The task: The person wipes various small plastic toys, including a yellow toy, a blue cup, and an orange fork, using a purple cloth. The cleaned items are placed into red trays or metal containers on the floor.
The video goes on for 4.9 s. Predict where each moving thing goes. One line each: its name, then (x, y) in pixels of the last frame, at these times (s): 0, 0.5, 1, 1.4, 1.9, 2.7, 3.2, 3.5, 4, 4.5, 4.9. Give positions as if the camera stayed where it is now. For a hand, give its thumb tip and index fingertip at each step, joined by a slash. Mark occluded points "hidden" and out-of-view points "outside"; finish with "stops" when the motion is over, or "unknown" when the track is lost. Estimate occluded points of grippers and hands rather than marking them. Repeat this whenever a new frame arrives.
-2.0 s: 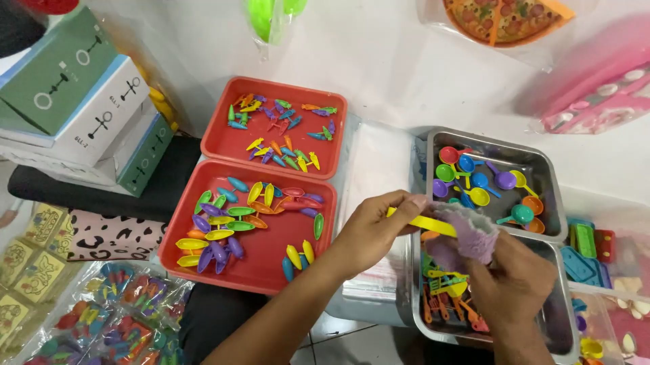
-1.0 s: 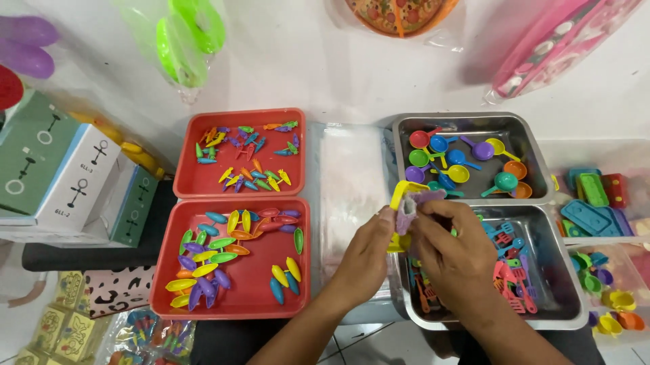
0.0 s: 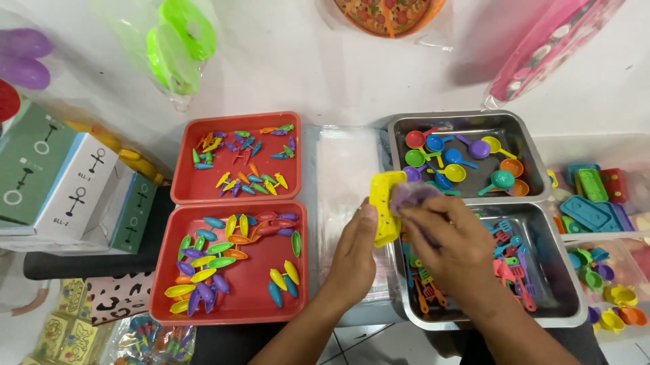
yellow toy stove with purple burners: (386, 207) (391, 210) (390, 220) (389, 217) (401, 225) (400, 223) (410, 212) (421, 216) (395, 225) (386, 210) (385, 209)
purple cloth: (414, 203) (411, 217) (417, 212) (418, 216) (439, 190) (423, 222) (421, 236) (441, 265) (428, 206) (407, 206) (404, 213)
left hand: (366, 216)/(380, 201) (373, 218)/(381, 205) (376, 227)/(385, 219) (374, 225)/(381, 214) (386, 226)/(405, 220) (396, 229)/(411, 224) (409, 233)/(406, 195) (417, 241)/(423, 194) (390, 226)/(409, 228) (368, 215)/(396, 206) (365, 213)/(396, 205)
right hand: (409, 225)/(406, 210) (406, 231)/(400, 221) (407, 227)/(405, 215) (407, 232)/(407, 222) (426, 210)/(426, 198) (411, 228)/(405, 215) (414, 227)/(411, 214) (431, 224)/(408, 219) (404, 225)/(412, 206) (392, 237)/(392, 221) (390, 247)/(386, 238)

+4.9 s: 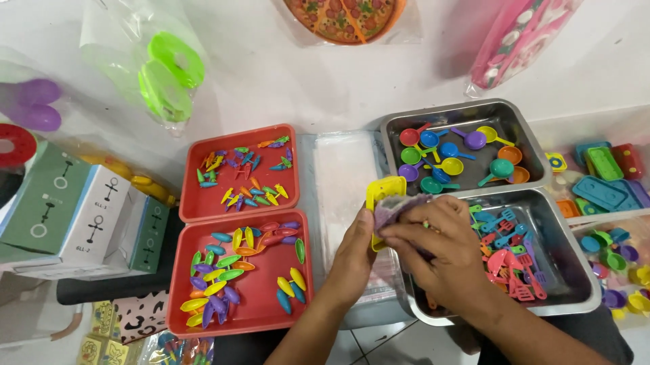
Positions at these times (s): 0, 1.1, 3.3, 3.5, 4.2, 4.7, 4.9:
yellow toy stove with purple burners: (382, 209) (373, 205) (421, 184) (417, 187) (373, 213) (375, 215) (378, 226)
purple cloth: (398, 211) (395, 214) (425, 187) (427, 192) (393, 216) (390, 231) (393, 223)
left hand: (362, 215)/(393, 204) (349, 213)/(374, 185) unknown
right hand: (388, 246)/(382, 237) (388, 243)/(380, 233) (443, 185)/(440, 168) (437, 197)/(436, 175) (399, 238)/(377, 223) (396, 249)/(379, 224) (397, 246)/(380, 225)

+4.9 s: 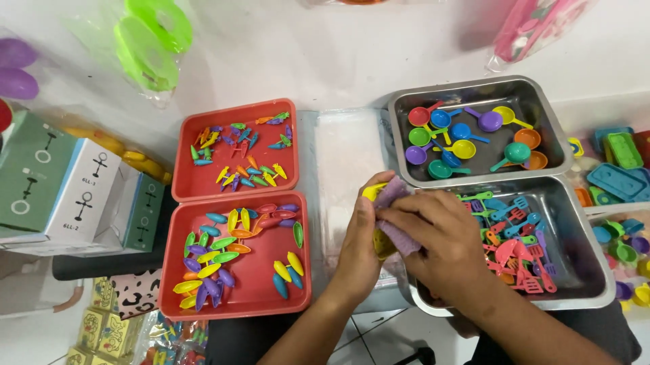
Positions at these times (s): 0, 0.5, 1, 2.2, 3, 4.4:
purple cloth: (395, 215) (400, 219) (413, 225) (400, 225) (399, 236) (403, 238)
right hand: (397, 240)/(381, 217) (403, 244)/(387, 222) (409, 237)/(395, 213) (406, 242)/(393, 215) (401, 249)/(391, 224) (400, 245)/(386, 217)

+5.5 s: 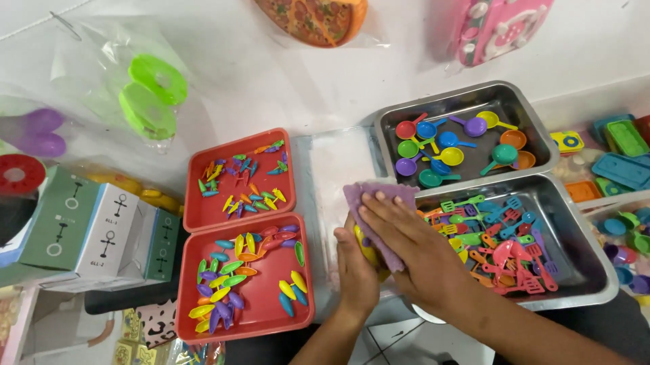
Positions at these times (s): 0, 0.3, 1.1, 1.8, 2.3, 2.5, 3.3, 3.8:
yellow toy stove with purple burners: (367, 246) (368, 250) (335, 240) (350, 231) (359, 225) (348, 195) (327, 191) (327, 191)
purple cloth: (381, 218) (379, 220) (358, 240) (358, 247) (457, 161) (453, 185) (421, 221) (410, 229)
left hand: (339, 236)/(369, 210) (321, 240)/(343, 185) (290, 213)/(319, 190) (294, 236)/(353, 188) (377, 213)/(373, 189) (365, 189)/(341, 160) (429, 239)/(418, 226) (381, 202)/(389, 208)
right hand: (378, 257)/(359, 215) (401, 266)/(361, 215) (382, 282)/(350, 241) (367, 283)/(339, 241) (465, 151)/(454, 142) (458, 173)/(448, 158) (425, 237)/(416, 189) (420, 215)/(415, 197)

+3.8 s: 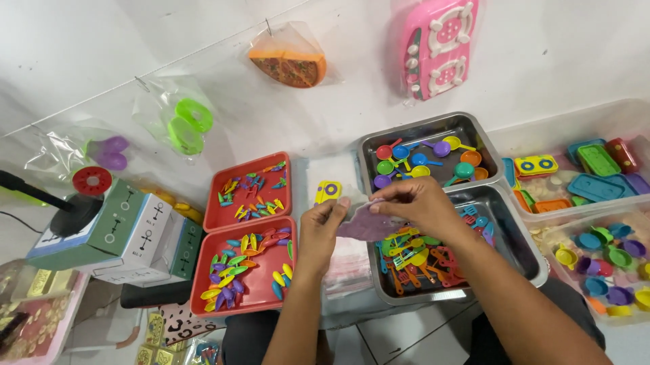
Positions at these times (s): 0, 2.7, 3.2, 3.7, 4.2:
purple cloth: (370, 222) (303, 255) (311, 218) (310, 217) (319, 207)
small blue toy cup: hidden (611, 223) (472, 185) (313, 208) (343, 203)
left hand: (345, 201)/(353, 206) (282, 257)/(294, 240) (293, 221)/(311, 210) (300, 216)/(317, 212) (316, 217)/(338, 209)
right hand: (378, 212)/(374, 199) (604, 231)/(619, 228) (479, 183)/(463, 173) (318, 224)/(307, 198) (345, 220)/(341, 192)

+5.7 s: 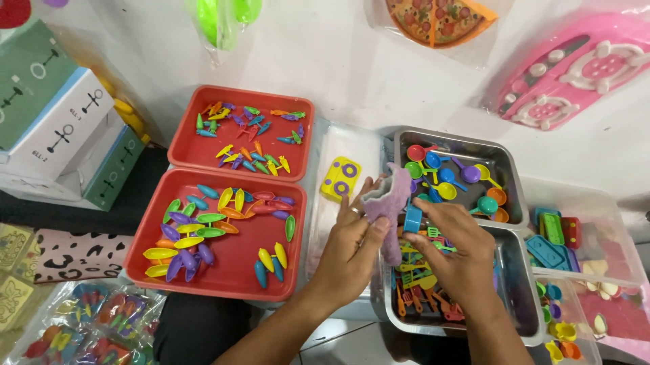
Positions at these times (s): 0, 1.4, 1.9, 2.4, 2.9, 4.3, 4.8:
purple cloth: (391, 206) (401, 223) (391, 219) (388, 228) (385, 233) (392, 216) (377, 204)
small blue toy cup: (413, 219) (434, 198) (421, 211) (411, 219) (400, 241) (406, 210) (388, 210)
left hand: (387, 226)/(393, 230) (376, 219)/(401, 222) (378, 209)/(393, 231) (382, 229)/(394, 223) (378, 230)/(395, 231) (388, 220)/(396, 209) (376, 218)/(378, 213)
right hand: (403, 241)/(414, 202) (426, 215)/(443, 183) (410, 227)/(434, 197) (405, 243)/(413, 204) (397, 268)/(394, 231) (407, 224)/(410, 207) (396, 230)/(401, 210)

